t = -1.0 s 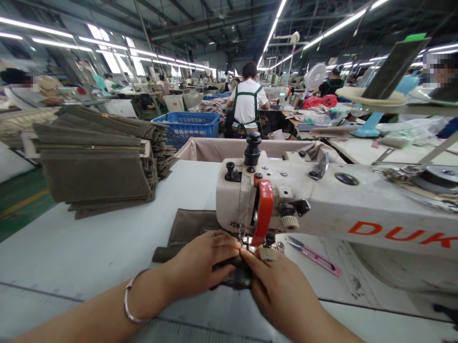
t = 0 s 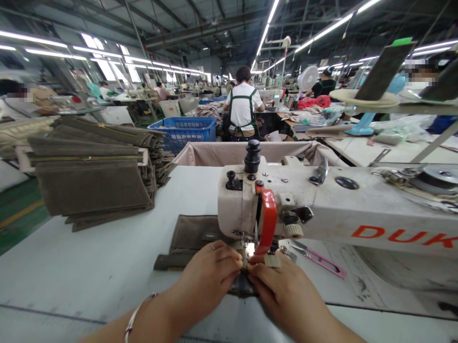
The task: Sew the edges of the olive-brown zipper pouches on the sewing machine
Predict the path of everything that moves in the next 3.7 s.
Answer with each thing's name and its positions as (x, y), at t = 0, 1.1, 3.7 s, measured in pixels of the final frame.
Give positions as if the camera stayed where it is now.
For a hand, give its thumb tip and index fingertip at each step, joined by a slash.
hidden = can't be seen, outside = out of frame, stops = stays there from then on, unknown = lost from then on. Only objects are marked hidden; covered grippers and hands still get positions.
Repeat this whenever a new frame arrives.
olive-brown zipper pouch: (204, 248) (207, 234) hidden
left hand: (242, 266)/(247, 269) (239, 249)/(245, 252) unknown
right hand: (256, 272)/(247, 276) (257, 257)/(249, 261) (212, 308)/(209, 260)

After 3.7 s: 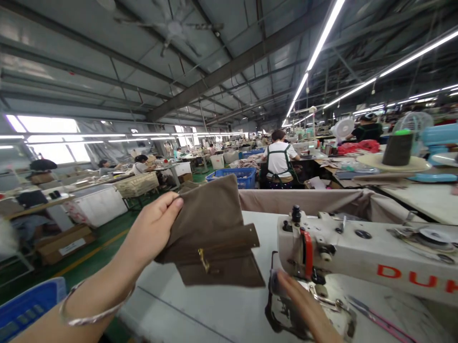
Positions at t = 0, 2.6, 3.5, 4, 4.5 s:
olive-brown zipper pouch: (211, 233) (258, 293) (262, 288) stops
right hand: (279, 316)/(274, 279) (301, 339)/(296, 333) (303, 333)/(297, 332) (301, 340)/(294, 329) (339, 325)/(328, 314)

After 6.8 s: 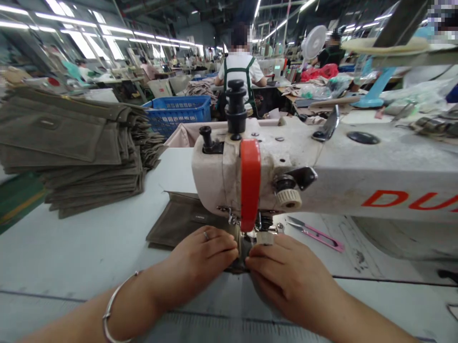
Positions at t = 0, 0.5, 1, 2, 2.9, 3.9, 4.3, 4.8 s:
olive-brown zipper pouch: (193, 227) (193, 226) (193, 221) (195, 213) (190, 263) (197, 291) (192, 296) (196, 303)
left hand: (230, 259)/(242, 257) (233, 264)/(242, 263) (225, 247)/(238, 252) (228, 239)/(239, 243) (231, 246)/(238, 246) (182, 280)/(194, 256) outside outside
right hand: (256, 269)/(245, 269) (256, 269)/(239, 264) (259, 262)/(242, 257) (256, 256)/(239, 245) (255, 261)/(236, 248) (238, 273)/(245, 274) unknown

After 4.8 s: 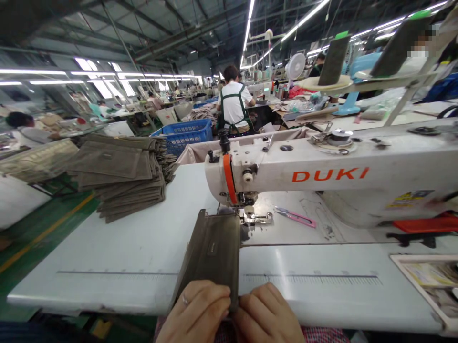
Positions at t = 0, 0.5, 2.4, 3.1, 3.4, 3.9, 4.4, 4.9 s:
olive-brown zipper pouch: (211, 259) (213, 261) (215, 227) (215, 206) (213, 201) (211, 201) (205, 237) (205, 243)
left hand: (218, 304)/(232, 302) (222, 312)/(235, 308) (229, 252)/(241, 255) (232, 226)/(239, 228) (232, 219)/(235, 223) (228, 221)/(235, 217) (221, 270)/(231, 242) (233, 264)/(245, 255)
right hand: (238, 310)/(235, 317) (243, 316)/(238, 320) (246, 254)/(239, 257) (247, 238)/(236, 230) (244, 236)/(235, 232) (244, 235)/(236, 236) (249, 241)/(241, 246) (254, 246)/(239, 245)

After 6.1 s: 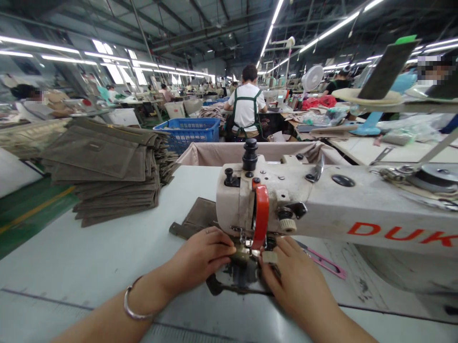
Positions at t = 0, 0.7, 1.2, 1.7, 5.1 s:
olive-brown zipper pouch: (206, 227) (204, 231) (205, 238) (206, 229) hidden
olive-brown zipper pouch: (97, 152) (97, 152) (97, 152) (97, 152) (112, 285)
left hand: (231, 257)/(238, 254) (238, 259)/(242, 260) (244, 261)/(246, 264) (243, 247)/(245, 251) (163, 307)/(168, 271)
right hand: (267, 258)/(263, 262) (256, 271)/(254, 267) (255, 267)/(247, 271) (256, 256)/(247, 253) (252, 280)/(240, 279)

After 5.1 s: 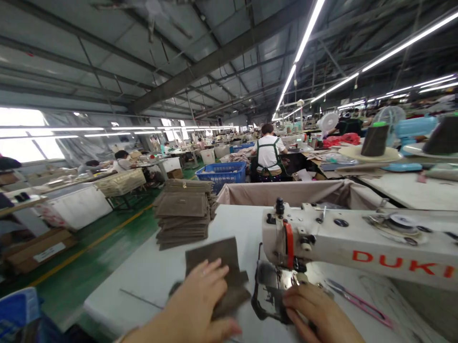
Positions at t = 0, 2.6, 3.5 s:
olive-brown zipper pouch: (213, 276) (242, 283) (249, 281)
right hand: (294, 312)/(282, 309) (280, 304)/(272, 297) (289, 319)/(278, 300)

